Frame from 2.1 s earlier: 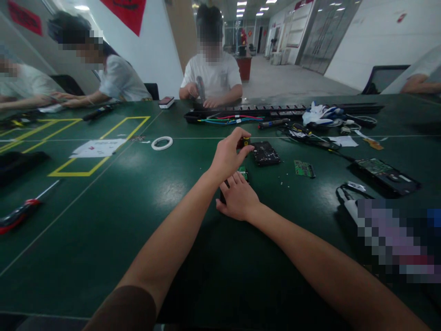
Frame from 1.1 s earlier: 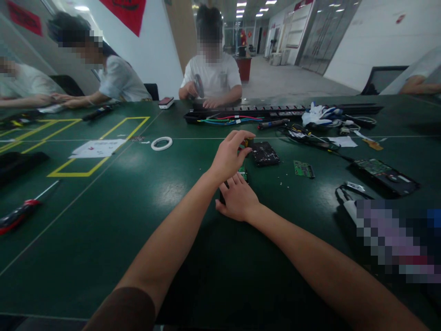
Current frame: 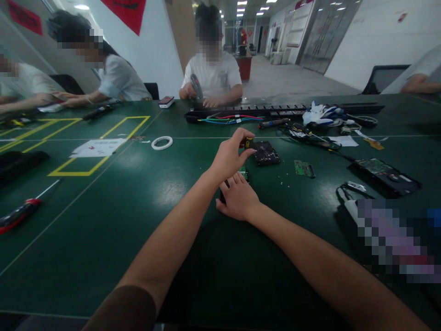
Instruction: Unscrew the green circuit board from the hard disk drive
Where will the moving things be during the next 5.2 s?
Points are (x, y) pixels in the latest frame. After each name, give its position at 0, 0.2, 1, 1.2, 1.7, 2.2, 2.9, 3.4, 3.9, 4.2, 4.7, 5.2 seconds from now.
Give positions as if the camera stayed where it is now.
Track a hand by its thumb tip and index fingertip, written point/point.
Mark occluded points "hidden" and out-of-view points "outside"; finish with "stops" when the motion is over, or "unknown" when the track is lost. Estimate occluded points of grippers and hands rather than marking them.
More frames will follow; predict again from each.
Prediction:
left hand: (252, 150)/(254, 138) (249, 148)/(255, 137) (251, 148)/(250, 136) (251, 146)/(248, 138) (252, 147)/(250, 137) (248, 145)/(250, 138) (250, 144)/(250, 139) (251, 145)/(248, 138) (246, 142)/(251, 136) (246, 143)/(253, 136) (255, 149)/(250, 139) (249, 144)/(253, 139)

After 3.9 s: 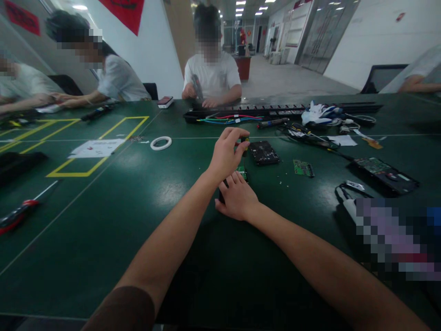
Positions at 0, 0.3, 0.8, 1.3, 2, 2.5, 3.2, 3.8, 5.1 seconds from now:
left hand: (246, 142)/(250, 135) (245, 142)/(253, 135) (254, 149)/(249, 139) (249, 144)/(253, 138) (250, 148)/(254, 139) (253, 149)/(250, 138) (250, 147)/(251, 136) stops

